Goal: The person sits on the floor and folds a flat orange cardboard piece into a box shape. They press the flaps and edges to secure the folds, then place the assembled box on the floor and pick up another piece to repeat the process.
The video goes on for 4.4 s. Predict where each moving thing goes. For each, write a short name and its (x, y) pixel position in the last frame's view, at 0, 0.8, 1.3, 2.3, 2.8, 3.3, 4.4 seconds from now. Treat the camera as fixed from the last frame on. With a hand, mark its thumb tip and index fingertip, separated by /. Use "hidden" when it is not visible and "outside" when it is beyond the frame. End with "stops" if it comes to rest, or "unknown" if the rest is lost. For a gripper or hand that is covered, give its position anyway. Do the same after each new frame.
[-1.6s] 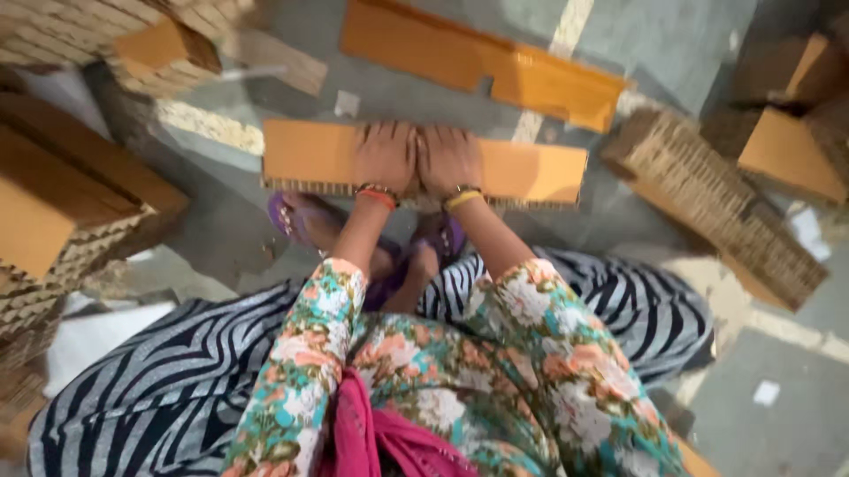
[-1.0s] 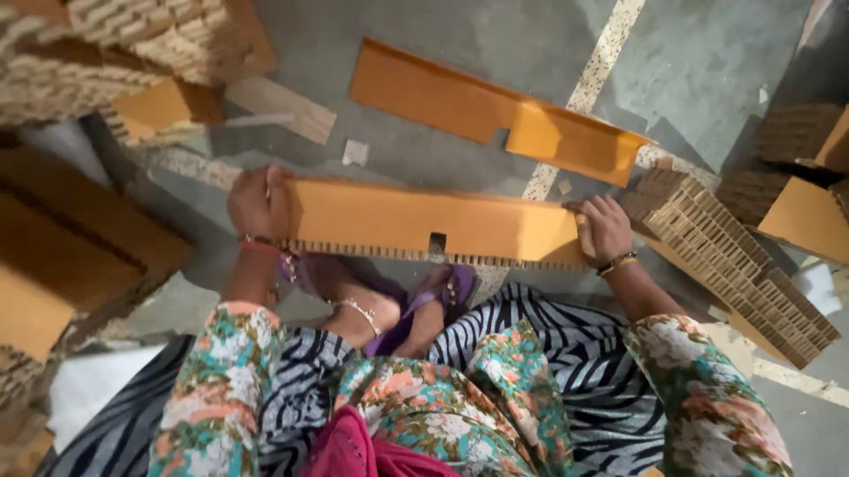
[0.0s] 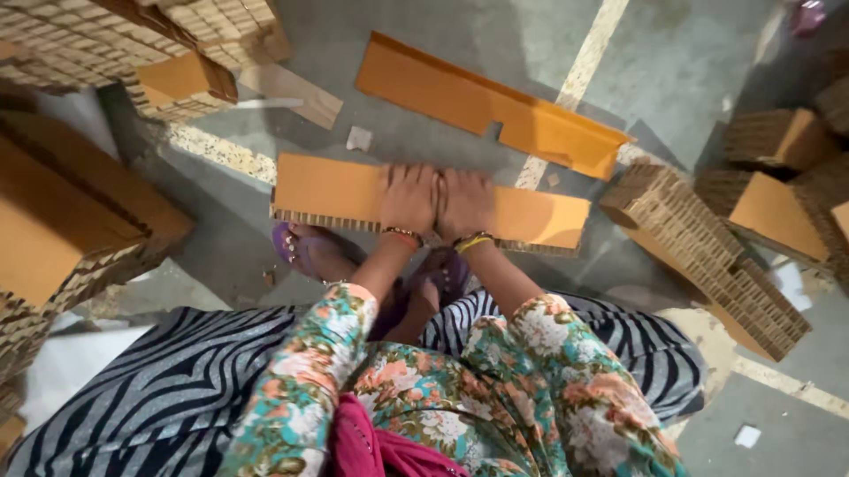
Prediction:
left hand: (437, 183)/(428, 177) (443, 184)/(434, 178) (286, 146)/(284, 150) (367, 172)/(359, 149) (439, 178)/(432, 168) (437, 190)/(429, 181) (325, 166)/(321, 160)
right hand: (440, 185)/(449, 182) (447, 185)/(454, 179) (541, 199)/(544, 192) (505, 196)/(514, 182) (443, 185)/(449, 167) (445, 198)/(451, 182) (534, 208)/(534, 196)

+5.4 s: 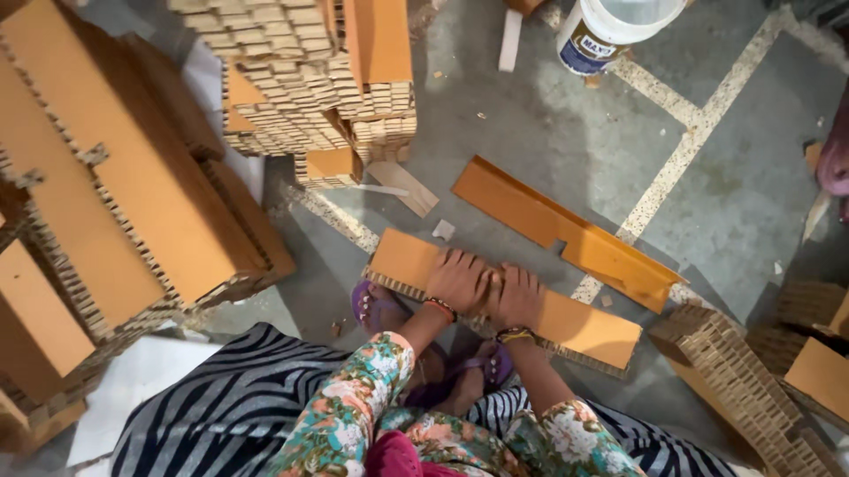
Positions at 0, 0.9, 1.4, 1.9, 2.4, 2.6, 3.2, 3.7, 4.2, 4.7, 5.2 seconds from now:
orange-covered honeycomb cardboard block: (501, 299) (499, 292) (496, 285) (493, 308) (491, 294) (499, 310) (494, 280) (489, 284) (493, 287) (490, 274) (487, 271)
left hand: (489, 276)/(481, 268) (390, 222)/(386, 225) (389, 214)/(387, 216) (486, 279)/(483, 272) (485, 277)/(483, 266) (492, 284)/(490, 274) (390, 210)/(385, 216) (386, 212)/(381, 218) (474, 270)/(466, 259) (497, 260)/(492, 246) (490, 259)/(483, 247)
right hand: (494, 276)/(504, 265) (650, 314)/(641, 322) (635, 303)/(643, 304) (490, 273)/(496, 265) (478, 273)/(487, 264) (491, 280)/(498, 274) (640, 303)/(639, 310) (637, 299)/(629, 307) (506, 278)/(519, 267) (503, 263)/(511, 262) (508, 263)/(515, 259)

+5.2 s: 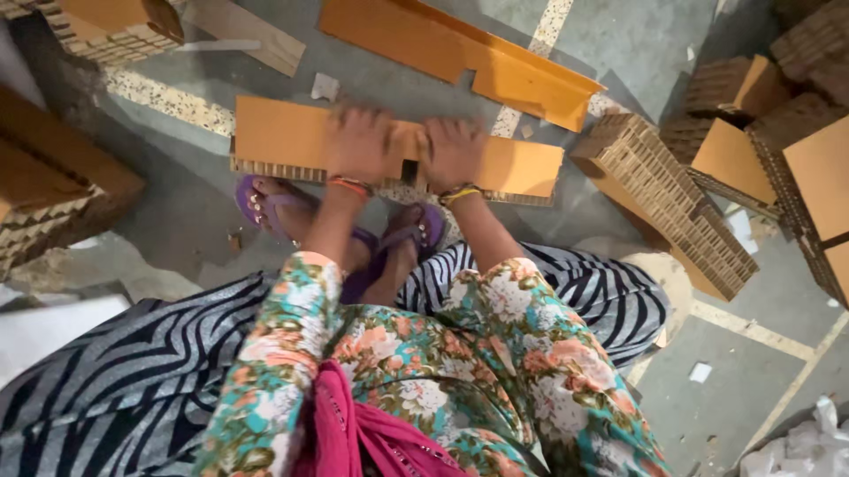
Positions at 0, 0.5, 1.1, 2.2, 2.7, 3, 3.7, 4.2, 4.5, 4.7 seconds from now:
orange-covered honeycomb cardboard block: (398, 150) (404, 156) (407, 152) (415, 132) (422, 146) (422, 150) (426, 152) (428, 127) (415, 117) (416, 131)
left hand: (399, 133)/(387, 120) (248, 92)/(221, 81) (215, 85)/(224, 93) (359, 114)/(334, 95) (321, 103)/(307, 89) (292, 97)/(282, 103) (296, 100)/(284, 100) (435, 114)/(419, 98) (427, 107)/(417, 96) (426, 112)/(416, 101)
right hand: (421, 134)/(428, 127) (569, 145)/(557, 155) (596, 133)/(582, 142) (429, 125)/(443, 111) (508, 128)/(519, 121) (557, 137)/(558, 139) (560, 127)/(568, 128) (440, 111)/(453, 115) (428, 101)/(437, 103) (428, 102)/(439, 108)

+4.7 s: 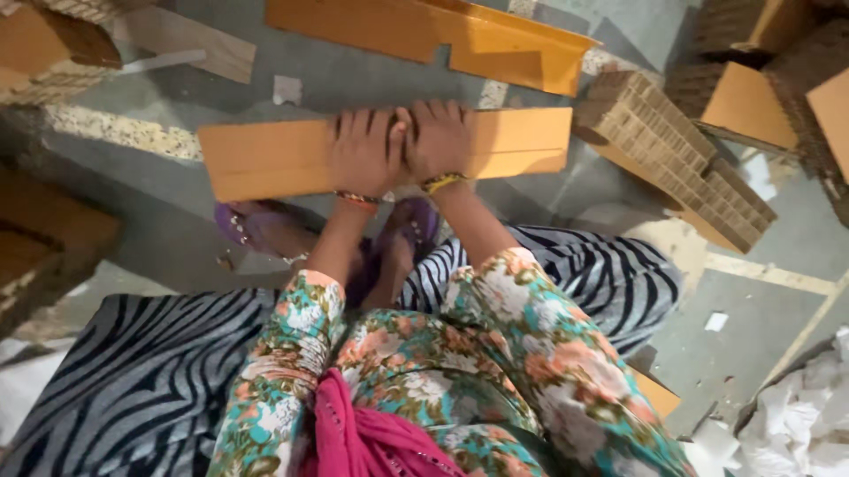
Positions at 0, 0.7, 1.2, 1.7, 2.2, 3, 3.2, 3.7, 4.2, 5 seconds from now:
orange-covered honeycomb cardboard block: (390, 152) (392, 169) (392, 154) (401, 150) (711, 68) (399, 149) (382, 145) stops
notched orange cardboard sheet with folded flap: (438, 30) (438, 30) (438, 30) (438, 30) (438, 30) (438, 30) (438, 30) (436, 25) (386, 59) (421, 247)
left hand: (401, 126)/(389, 112) (188, 145)/(204, 140) (190, 130)/(196, 125) (162, 139)/(154, 135) (429, 137)/(438, 122) (420, 239)/(418, 230) (383, 211)/(376, 206) (363, 206)/(350, 181) (358, 200)/(353, 183) outside/(137, 410)
right hand: (401, 111)/(415, 115) (594, 132)/(577, 129) (580, 110)/(579, 113) (648, 154)/(682, 133) (759, 426)/outside (420, 198)/(403, 132) (403, 187)/(382, 128) (397, 67)/outside (408, 112)/(434, 24) (421, 242)/(441, 235)

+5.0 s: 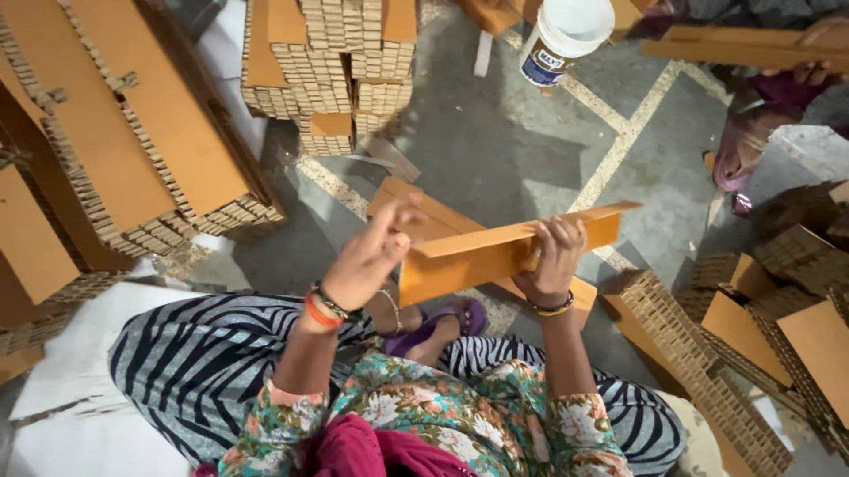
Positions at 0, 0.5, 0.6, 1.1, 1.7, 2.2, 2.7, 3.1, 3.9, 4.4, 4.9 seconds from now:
notched orange cardboard sheet with folded flap: (517, 249) (534, 238) (530, 237) (514, 233) (476, 218) (498, 239) (498, 241) (562, 222) (518, 218) (426, 213) (473, 237)
left hand: (402, 236)/(413, 208) (427, 238)/(419, 211) (428, 243)/(426, 230) (436, 248)/(414, 212) (423, 242)/(398, 208) (452, 283)/(450, 237) (463, 290)/(465, 244) (420, 219)/(397, 205) (444, 254)/(414, 186) (455, 303)/(426, 189) (484, 325)/(476, 229)
right hand: (514, 254)/(540, 224) (525, 244)/(530, 233) (525, 242)/(529, 229) (496, 255)/(516, 218) (479, 268)/(495, 224) (463, 293)/(468, 239) (477, 285)/(474, 246) (553, 237)/(577, 217) (527, 262)/(540, 245) (448, 296)/(464, 257) (503, 316)/(508, 278)

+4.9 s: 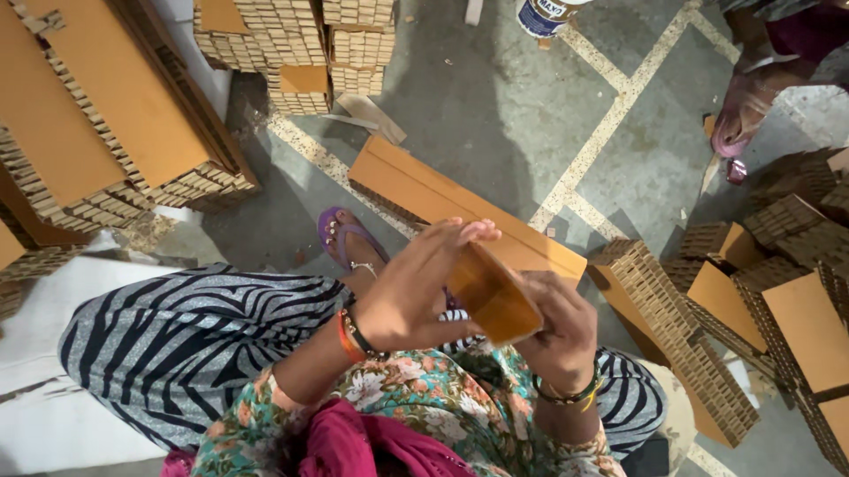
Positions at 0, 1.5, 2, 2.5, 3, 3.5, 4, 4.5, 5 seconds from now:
notched orange cardboard sheet with folded flap: (491, 294) (473, 267) (478, 274) (469, 239) (490, 240) (483, 229) (479, 245) (473, 266) (476, 250)
left hand: (480, 327)/(478, 225) (455, 287)/(452, 216) (454, 256)/(452, 243) (462, 266)/(441, 196) (464, 253)/(454, 216) (466, 246)/(447, 212) (453, 271)/(444, 209) (443, 250)/(434, 233) (445, 260)/(424, 212)
right hand: (501, 313)/(509, 274) (452, 296)/(463, 251) (474, 261)/(474, 250) (465, 271)/(462, 251) (470, 260)/(472, 234) (468, 248)/(467, 233) (455, 269)/(454, 237) (444, 256)/(446, 244) (467, 253)/(458, 232)

